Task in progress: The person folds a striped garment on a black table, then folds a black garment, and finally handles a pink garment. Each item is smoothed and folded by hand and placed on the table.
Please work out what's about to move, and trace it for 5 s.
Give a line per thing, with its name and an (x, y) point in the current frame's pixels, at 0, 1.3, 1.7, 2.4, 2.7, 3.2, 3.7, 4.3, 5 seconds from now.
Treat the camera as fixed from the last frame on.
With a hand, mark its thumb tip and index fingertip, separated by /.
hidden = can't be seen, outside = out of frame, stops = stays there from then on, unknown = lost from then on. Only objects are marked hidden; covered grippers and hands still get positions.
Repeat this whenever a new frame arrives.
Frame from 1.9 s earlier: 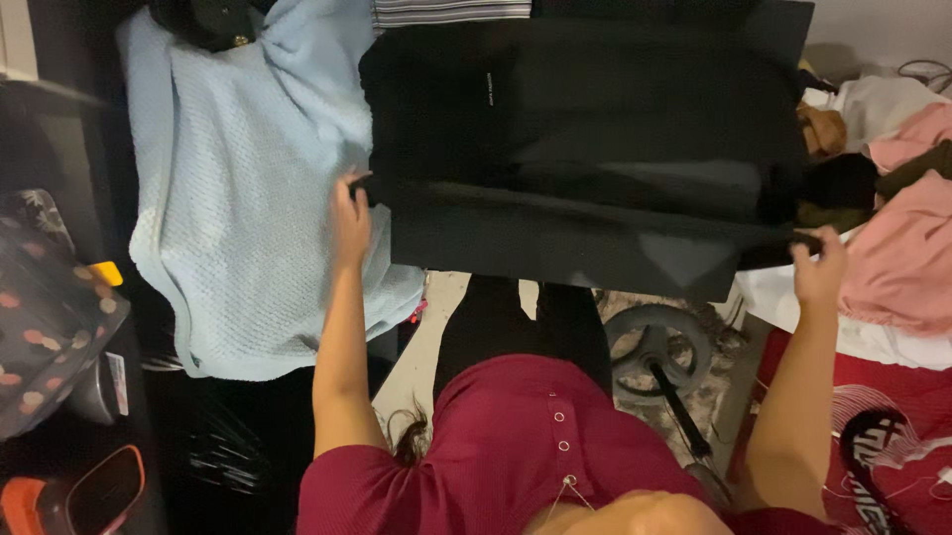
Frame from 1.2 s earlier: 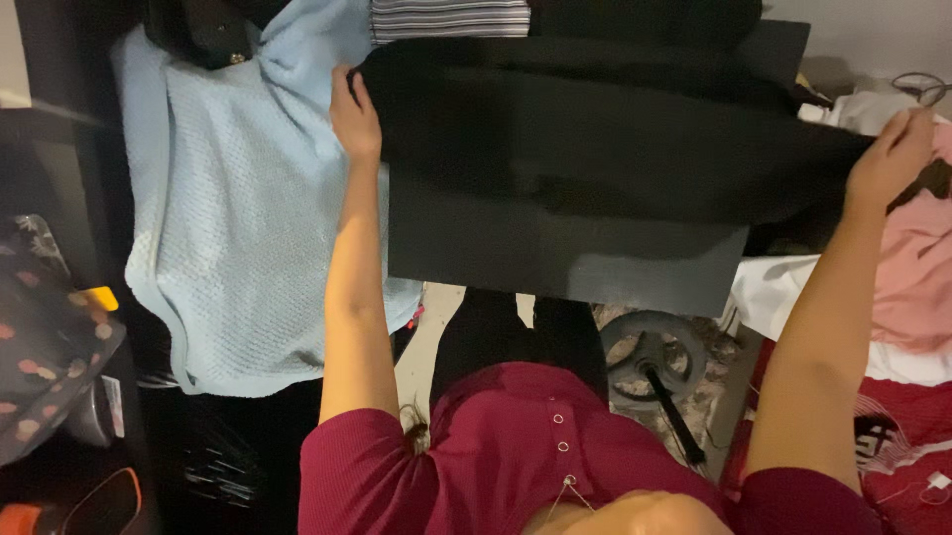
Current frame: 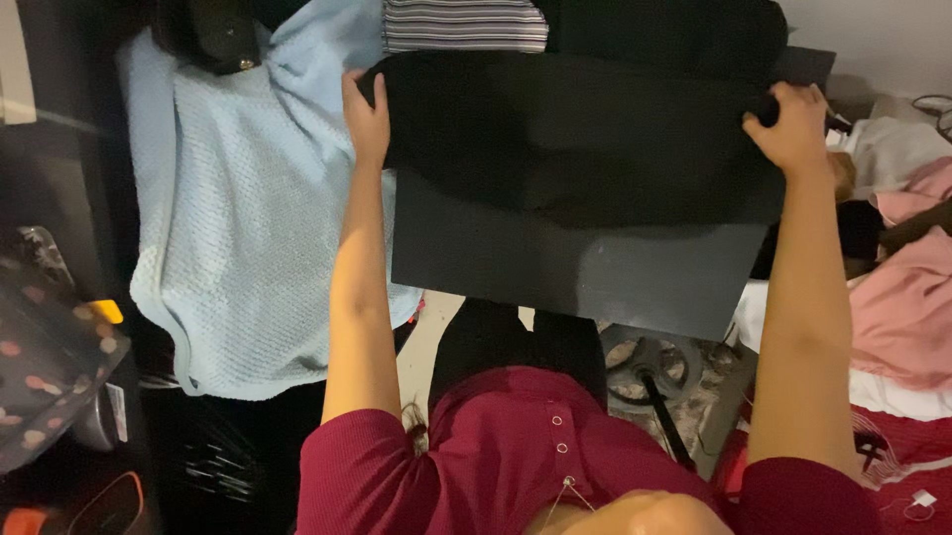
black garment: (577, 137) (573, 203) (578, 207) (585, 210) (591, 212) (621, 209) (625, 207) (613, 200) (607, 210)
left hand: (378, 75)/(364, 73) (376, 165)/(361, 166) (388, 196)/(372, 195) (387, 204)/(362, 201) (429, 195)/(391, 184) (556, 207)/(523, 183) (581, 234)/(557, 196) (543, 259)/(536, 222) (469, 159)/(453, 150)
right hand: (747, 117)/(771, 95) (755, 142)/(767, 129) (523, 220)/(528, 179) (591, 204)/(601, 169) (592, 205)/(601, 170) (593, 204)/(601, 166) (599, 202)/(605, 167) (515, 182)/(504, 150) (481, 277)/(493, 257)

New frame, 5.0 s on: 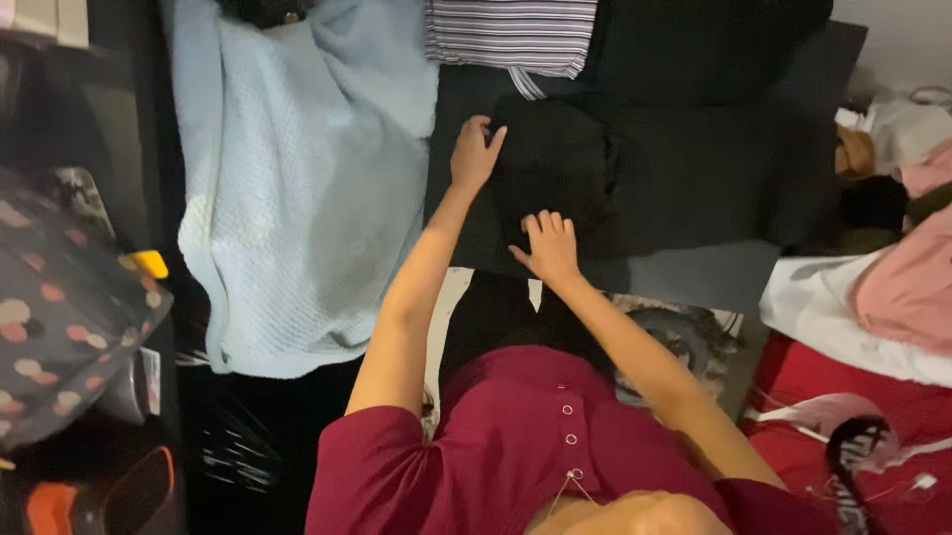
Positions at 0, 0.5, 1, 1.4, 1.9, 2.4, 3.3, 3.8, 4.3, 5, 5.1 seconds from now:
black garment: (647, 178) (652, 176) (660, 174) (690, 184) (720, 186) (710, 184) (702, 187) (703, 174) (704, 175) (700, 167) (700, 164)
left hand: (504, 126)/(486, 118) (511, 121)/(496, 120) (516, 115)/(502, 114) (583, 102)/(569, 101) (676, 100)/(661, 98) (736, 111)/(724, 106) (732, 124)/(732, 112) (634, 111)/(610, 108) (633, 109)/(604, 113) stops
right hand: (514, 249)/(527, 227) (510, 249)/(529, 225) (525, 236)/(528, 228) (566, 237)/(573, 235) (648, 238)/(656, 240) (708, 233)/(711, 238) (709, 228)/(723, 229) (607, 245)/(623, 272) (631, 267)/(658, 275) (625, 228)/(627, 224) (619, 230)/(620, 227)

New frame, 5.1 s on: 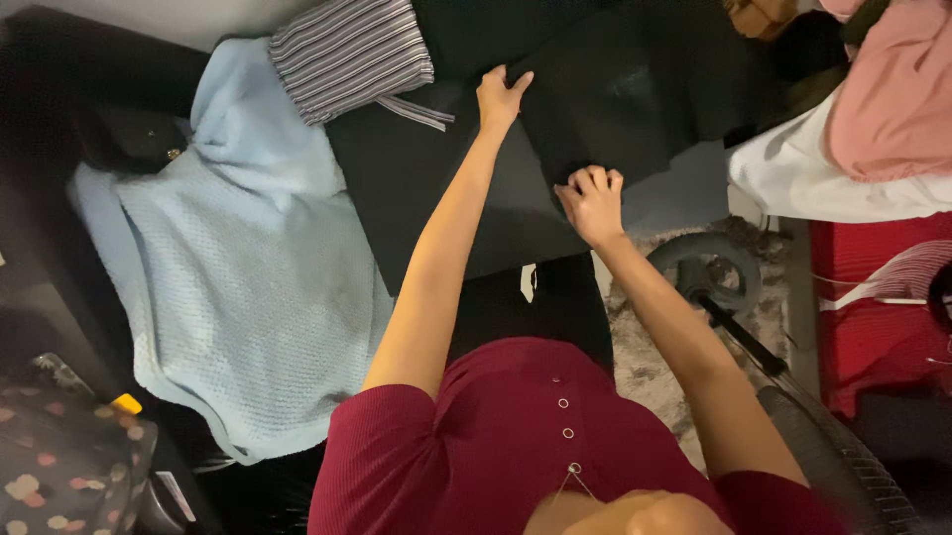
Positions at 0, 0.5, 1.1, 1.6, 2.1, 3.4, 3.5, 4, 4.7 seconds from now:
black garment: (614, 92) (614, 95) (618, 93) (633, 96) (650, 92) (566, 129) (555, 132) (529, 135) (587, 119)
left hand: (531, 74)/(509, 89) (530, 73)/(507, 90) (531, 70)/(515, 86) (569, 82)/(552, 93) (592, 65)/(582, 50) (419, 140)/(411, 142) (408, 146)/(391, 148) (401, 144)/(374, 140) (543, 68)/(521, 53)
right hand: (559, 195)/(559, 192) (559, 206)/(562, 202) (551, 221)/(557, 217) (614, 157)/(587, 169) (655, 149)/(635, 143) (485, 223)/(486, 218) (477, 228)/(476, 223) (467, 231)/(467, 238) (573, 202)/(544, 212)

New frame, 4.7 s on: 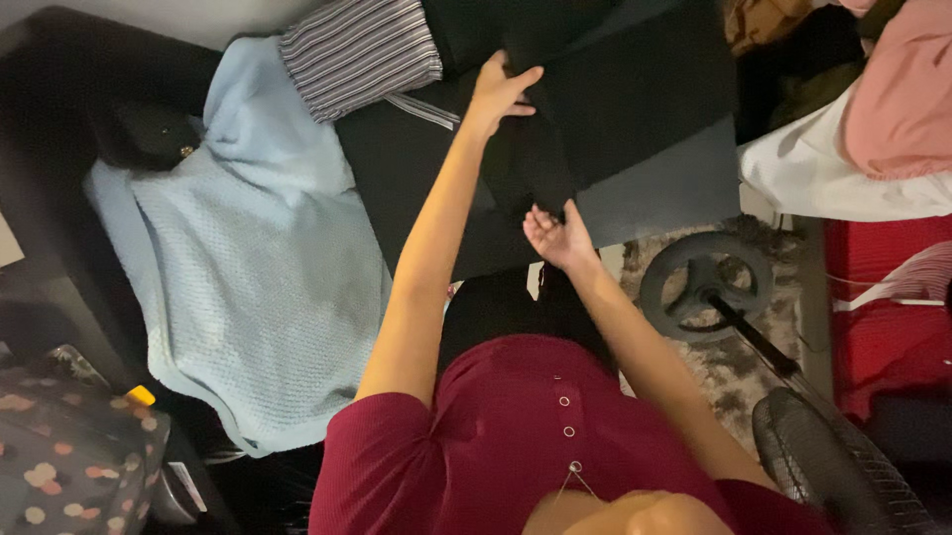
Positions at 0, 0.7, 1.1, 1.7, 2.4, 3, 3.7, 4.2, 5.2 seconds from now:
black garment: (583, 119) (584, 112) (580, 113) (580, 118) (576, 114) (576, 112) (575, 117) (562, 127) (574, 138)
left hand: (539, 68)/(517, 54) (530, 101)/(555, 82) (546, 119)/(556, 76) (540, 135)/(545, 118) (567, 213)/(568, 207) (514, 217)/(513, 207) (483, 187)/(481, 187) (465, 133)/(457, 140) (528, 110)/(512, 109)
right hand: (570, 202)/(542, 212) (588, 178)/(593, 179) (527, 160)/(548, 116) (599, 200)/(614, 179) (584, 178)/(581, 178) (569, 202)/(564, 212) (535, 224)/(537, 235) (505, 211)/(504, 221) (528, 215)/(509, 235)

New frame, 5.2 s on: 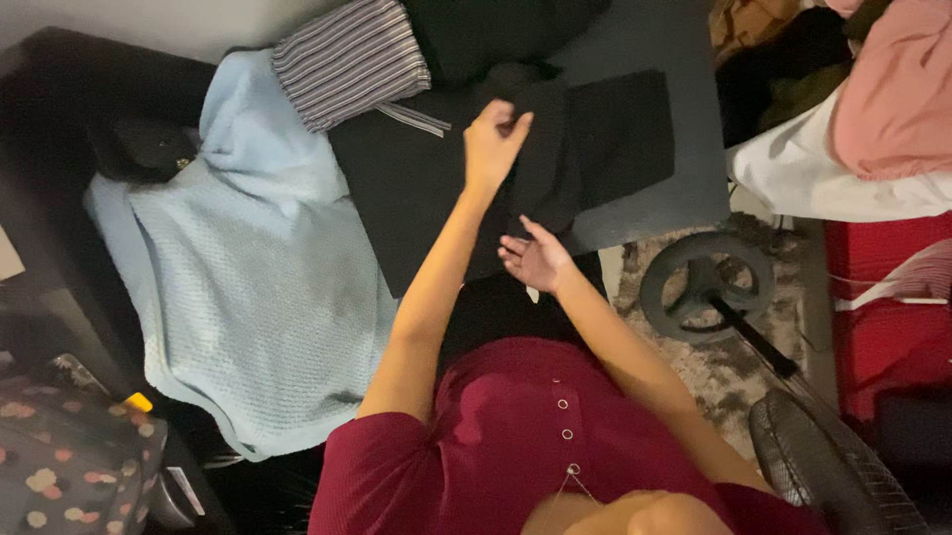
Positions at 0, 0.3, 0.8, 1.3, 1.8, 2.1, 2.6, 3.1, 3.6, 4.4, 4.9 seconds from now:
black garment: (573, 143) (586, 142) (595, 139) (592, 138) (590, 134) (591, 132) (596, 153) (591, 152) (613, 154) (598, 156) (603, 157)
left hand: (527, 114)/(511, 114) (585, 94)/(567, 89) (638, 87)/(621, 78) (648, 88)/(634, 86) (606, 108)/(626, 79) (601, 97)/(610, 61) (574, 105)/(562, 67) (553, 121)/(545, 114) (558, 131)/(519, 113) (547, 124)/(547, 144) (559, 141)/(537, 137)
right hand: (527, 219)/(509, 239) (577, 207)/(564, 231) (636, 198)/(624, 213) (649, 204)/(633, 215) (615, 182)/(635, 159) (583, 176)/(613, 137) (624, 199)/(655, 174) (643, 136)/(654, 128) (647, 171)/(694, 168) (652, 156)/(656, 153) (649, 167)/(658, 162)

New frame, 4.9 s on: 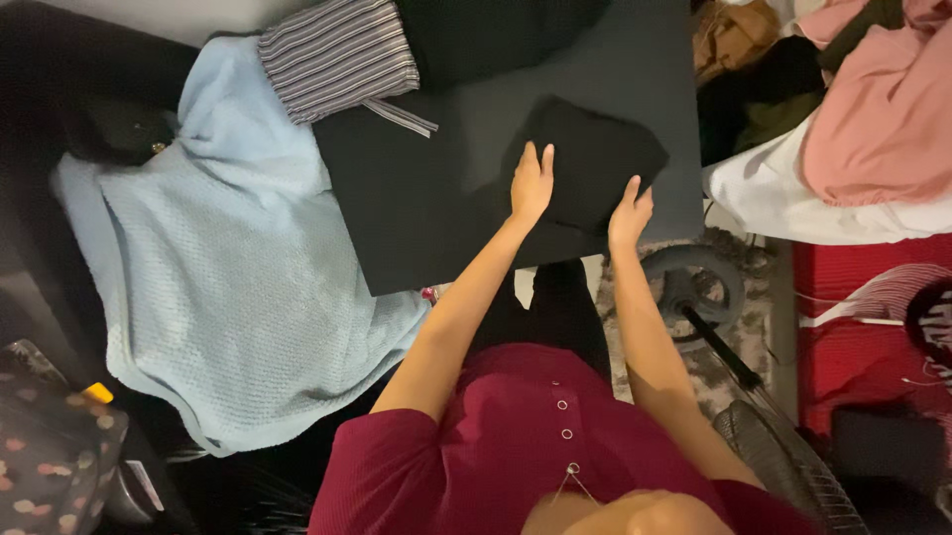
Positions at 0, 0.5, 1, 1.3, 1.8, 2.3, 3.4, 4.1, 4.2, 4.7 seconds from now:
black garment: (592, 163) (553, 43) outside outside (490, 5) stops
left hand: (550, 144)/(528, 139) (489, 36)/(471, 30) outside outside outside outside (648, 60)/(650, 4) (735, 113)/(758, 65) (739, 112)/(763, 65) (776, 144)/(815, 98)
right hand: (636, 176)/(644, 172) (619, 46)/(608, 52) outside outside outside outside (733, 55)/(779, 10) (802, 134)/(850, 102) (801, 136)/(847, 106) (828, 164)/(869, 146)

